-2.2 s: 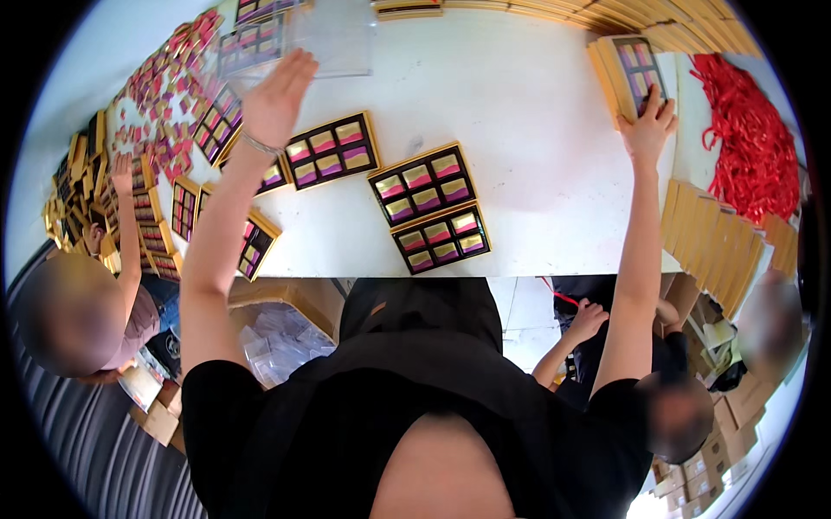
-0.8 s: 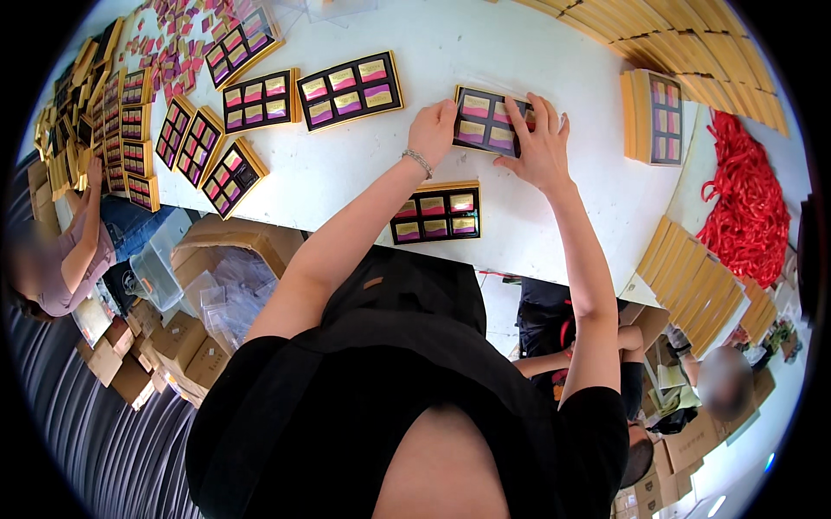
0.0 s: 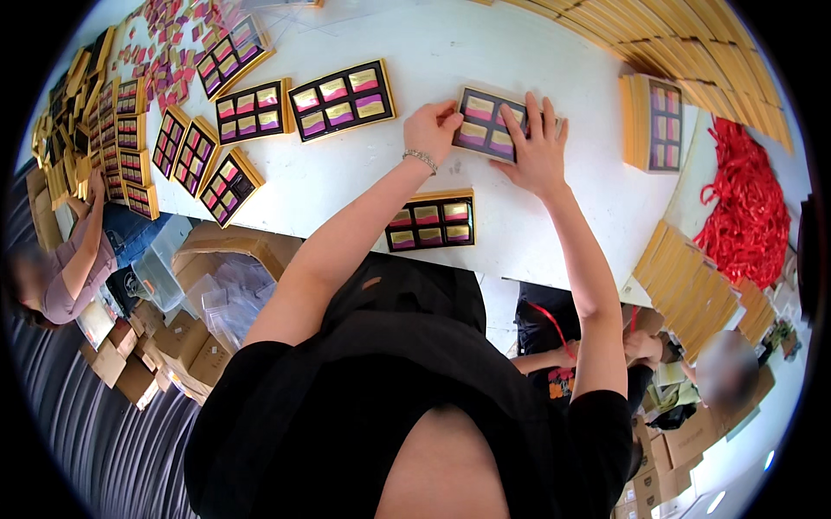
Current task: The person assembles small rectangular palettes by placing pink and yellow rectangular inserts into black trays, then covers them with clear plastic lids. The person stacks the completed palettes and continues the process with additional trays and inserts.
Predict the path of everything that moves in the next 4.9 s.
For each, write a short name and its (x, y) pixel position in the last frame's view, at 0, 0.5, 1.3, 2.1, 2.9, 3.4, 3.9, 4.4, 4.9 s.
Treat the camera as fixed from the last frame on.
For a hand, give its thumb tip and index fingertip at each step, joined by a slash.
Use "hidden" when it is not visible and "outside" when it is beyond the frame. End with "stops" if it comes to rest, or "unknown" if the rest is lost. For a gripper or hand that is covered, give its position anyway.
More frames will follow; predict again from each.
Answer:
black and gold palette tray: (493, 125) (671, 117) (670, 136) (670, 136) (654, 113) (642, 109) (665, 138) (666, 125) (690, 134)
black and gold palette tray: (431, 222) (431, 222) (427, 217) (495, 136) (615, 80) hidden hidden hidden hidden
clear plastic lid: (493, 122) (672, 117) (672, 136) (672, 136) (655, 114) (643, 109) (666, 138) (667, 125) (690, 134)
clear plastic lid: hidden outside (413, 214) (495, 135) (616, 80) hidden hidden hidden hidden
left hand: (457, 116)/(451, 105) (301, 31)/(306, 1) (358, 212)/(356, 203) (470, 133)/(438, 107) (608, 89)/(584, 50) (636, 132)/(617, 91) (637, 116)/(604, 62) (610, 92)/(587, 54) (630, 99)/(612, 73)
right hand: (500, 162)/(503, 107) (642, 131)/(687, 131) (454, 253)/(428, 208) (473, 165)/(522, 129) (685, 144)/(658, 129) (653, 133)/(642, 118) (671, 158)/(669, 142) (674, 137)/(671, 132) (695, 151)/(690, 149)

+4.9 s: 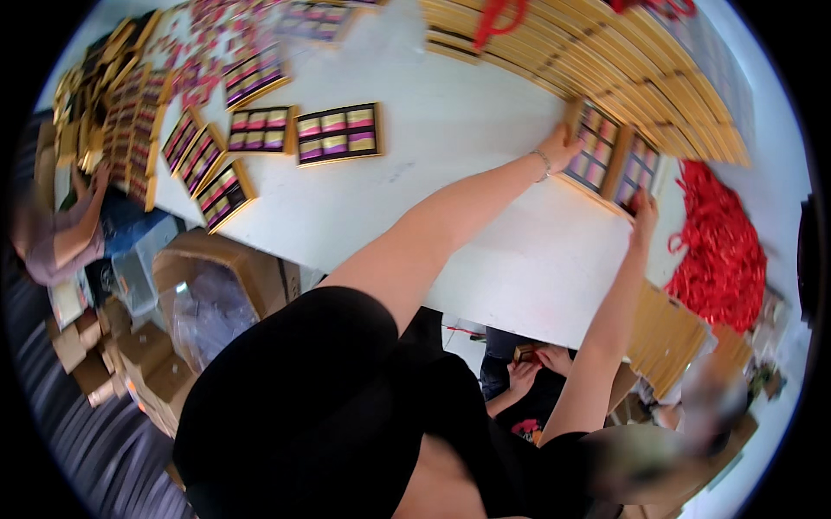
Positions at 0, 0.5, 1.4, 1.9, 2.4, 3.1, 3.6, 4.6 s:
black and gold palette tray: (638, 173) (615, 165) stops
black and gold palette tray: (339, 134) (339, 134) (378, 190) (373, 191) (373, 191) (367, 192) (368, 191) (350, 154)
pink and gold insert: hidden hidden (447, 219) (424, 203) (401, 186) hidden hidden hidden
clear plastic lid: (638, 173) (613, 164) (613, 164) (613, 164) (613, 164) (613, 164) (613, 164) hidden
clear plastic lid: hidden (258, 58) (443, 134) (482, 187) (480, 212) (348, 197) (333, 188) (302, 147)
left hand: (577, 146)/(563, 126) (302, 77)/(273, 61) (326, 222)/(336, 149) (449, 231)/(456, 216) (404, 182)/(402, 175) (314, 155)/(324, 150) (337, 164)/(336, 161) (334, 111)/(340, 116)
right hand: (642, 187)/(639, 188) (406, 104)/(397, 74) (465, 170)/(493, 124) (477, 204)/(527, 187) (472, 221)/(518, 206) (374, 226)/(389, 180) (363, 219)/(367, 172) (373, 176)/(375, 134)

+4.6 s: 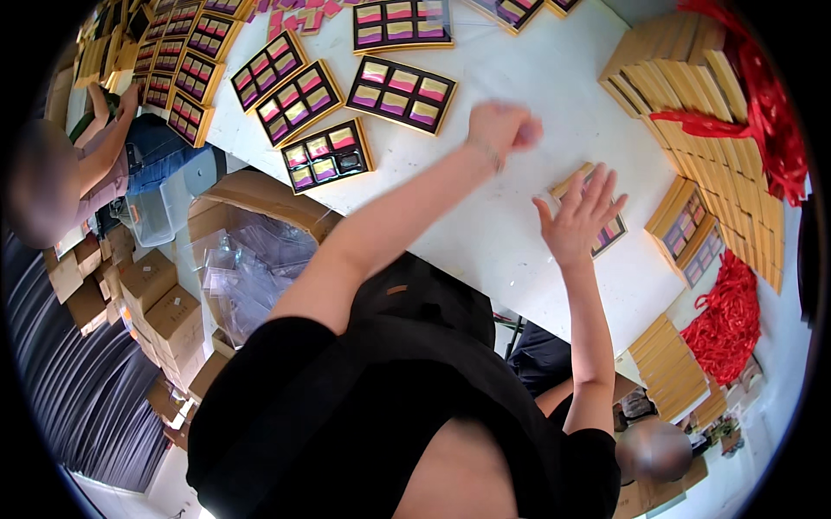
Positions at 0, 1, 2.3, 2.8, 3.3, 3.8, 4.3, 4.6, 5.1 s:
black and gold palette tray: (590, 210) (625, 254) stops
black and gold palette tray: (401, 93) (453, 120) (489, 124) (488, 122) (552, 172) stops
black and gold palette tray: (326, 156) (326, 156) (326, 156) (326, 156) (327, 160) (435, 138) (430, 127) stops
clear plastic lid: (590, 210) (629, 259) stops
clear plastic lid: (532, 130) (453, 117) (488, 122) (487, 121) (552, 171) stops
clear plastic lid: hidden hidden hidden hidden outside (473, 4) (419, 165) (438, 172) (441, 225)
left hand: (528, 112)/(531, 120) (417, 73)/(418, 86) (448, 85)/(449, 93) (451, 83)/(448, 96) (348, 189)/(340, 145) (448, 179)/(471, 135) (380, 152)/(386, 128) (406, 160)/(408, 166) (266, 187)/(263, 184)
right hand: (542, 194)/(576, 168) (450, 165)/(462, 117) (451, 146)/(452, 92) (449, 147)/(460, 89) (513, 159)/(550, 110) (456, 20)/outside (459, 195)/(424, 154) (442, 232)/(431, 157) (456, 252)/(459, 186)

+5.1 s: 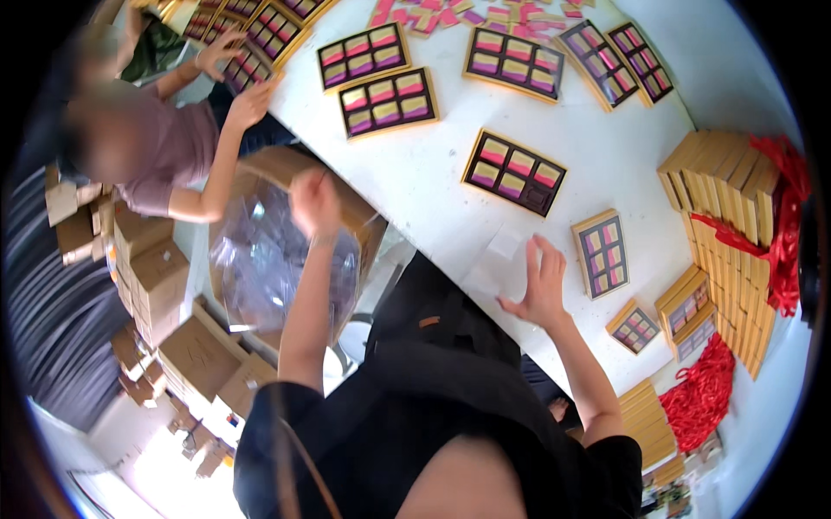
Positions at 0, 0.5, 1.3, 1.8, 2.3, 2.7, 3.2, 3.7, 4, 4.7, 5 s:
black and gold palette tray: (514, 173) (514, 173) (514, 173) (507, 166) (507, 170) (515, 169) (565, 220) (563, 245) stops
black and gold palette tray: (514, 64) (514, 64) (514, 64) (514, 64) (514, 64) (514, 64) (521, 68) (516, 96) (498, 169) (484, 179) (482, 172)
clear plastic lid: (500, 269) (514, 239) (597, 268) (508, 167) (509, 168) (516, 168) (566, 220) (564, 245) stops
clear plastic lid: hidden hidden hidden hidden hidden hidden (542, 71) (548, 72) (523, 182) (479, 177) (484, 172)
purple and gold insert: hidden (472, 28) (534, 197) hidden hidden hidden hidden hidden hidden hidden hidden
left hand: (323, 179)/(321, 175) (469, 21)/(476, 15) (533, 194)/(537, 188) (460, 126)/(461, 120) (478, 136)/(473, 124) (481, 133)/(477, 133) (498, 101)/(509, 36) (491, 119)/(508, 65) (481, 198)/(483, 121) (430, 151)/(432, 147) (443, 152)/(442, 142)
right hand: (503, 294)/(530, 239) (495, 278)/(550, 228) (550, 285)/(620, 272) (516, 204)/(523, 149) (508, 204)/(516, 148) (506, 202)/(521, 146) (544, 247)/(591, 207) (543, 103)/(580, 66) (528, 241)/(535, 185) (516, 218)/(520, 155) (499, 204)/(500, 147)

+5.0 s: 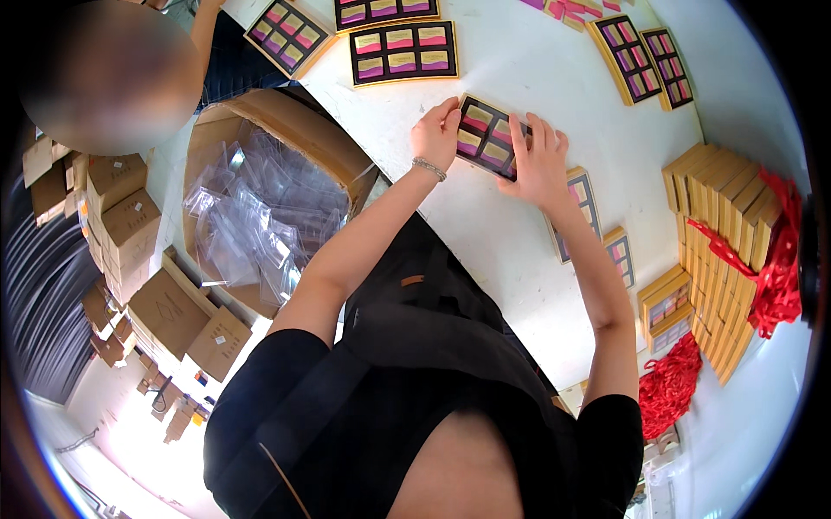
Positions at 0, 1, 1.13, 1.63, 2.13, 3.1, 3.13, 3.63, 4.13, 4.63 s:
black and gold palette tray: (497, 138) (498, 135) (490, 136) (559, 188) (564, 206) stops
black and gold palette tray: (403, 53) (403, 53) (403, 53) (403, 53) (403, 53) (431, 101) (429, 101) (430, 116) (432, 117) (442, 118)
clear plastic lid: (497, 138) (498, 135) (491, 136) (559, 188) (565, 206) stops
clear plastic lid: hidden hidden hidden hidden (342, 156) (428, 101) (427, 101) (429, 113) (432, 117) (442, 118)
left hand: (456, 111)/(455, 100) (462, 126)/(458, 105) (460, 126)/(459, 107) (277, 204)/(247, 196) (315, 169)/(321, 141) (407, 96)/(392, 75) (407, 96)/(392, 75) (402, 162)/(383, 79) (408, 144)/(391, 72) (407, 156)/(389, 83)
right hand: (505, 172)/(518, 116) (480, 174)/(493, 128) (478, 170)/(491, 126) (535, 210)/(567, 178) (369, 207)/(364, 121) (455, 136)/(430, 75) (456, 136)/(430, 74) (455, 152)/(441, 88) (458, 145)/(443, 89) (453, 151)/(431, 108)

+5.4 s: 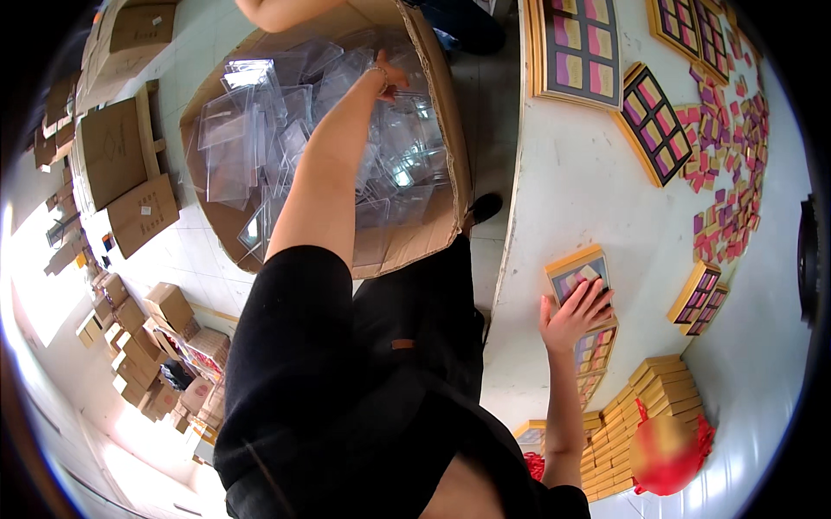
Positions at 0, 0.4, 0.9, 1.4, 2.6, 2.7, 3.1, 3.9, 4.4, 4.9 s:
black and gold palette tray: (580, 284) (580, 287) (580, 311) stops
black and gold palette tray: (695, 293) (695, 293) (695, 293) (695, 293) (676, 309) (675, 309) (672, 308) (641, 350) stops
black and gold palette tray: (706, 310) (706, 310) (706, 310) (706, 310) (706, 310) (706, 310) (706, 310) (706, 310) (706, 310) (702, 289)
clear plastic lid: (580, 284) (580, 287) (581, 312) stops
clear plastic lid: hidden hidden hidden (633, 326) (674, 307) (673, 306) (671, 306) (641, 351) stops
clear plastic lid: hidden hidden (452, 237) (645, 292) (650, 281) (650, 281) (650, 281) (705, 324) (706, 315) (706, 292)
clear plastic lid: hidden hidden (432, 241) (637, 288) (643, 277) stops
left hand: (411, 83)/(381, 56) (402, 91)/(384, 68) (374, 298)/(430, 213) (645, 266)/(656, 272) (654, 276)/(703, 280) (655, 276)/(703, 279) (659, 277)/(703, 277) (703, 325)/(702, 304) (735, 319)/(699, 312) (722, 279)/(720, 271)
right hand: (548, 296)/(589, 282) (549, 296)/(586, 282) (575, 330)/(612, 310) (648, 349)/(646, 341) (658, 298)/(684, 314) (656, 298)/(681, 314) (651, 292)/(680, 306) (692, 345)/(723, 347) (685, 325)/(723, 329) (683, 295)/(717, 298)

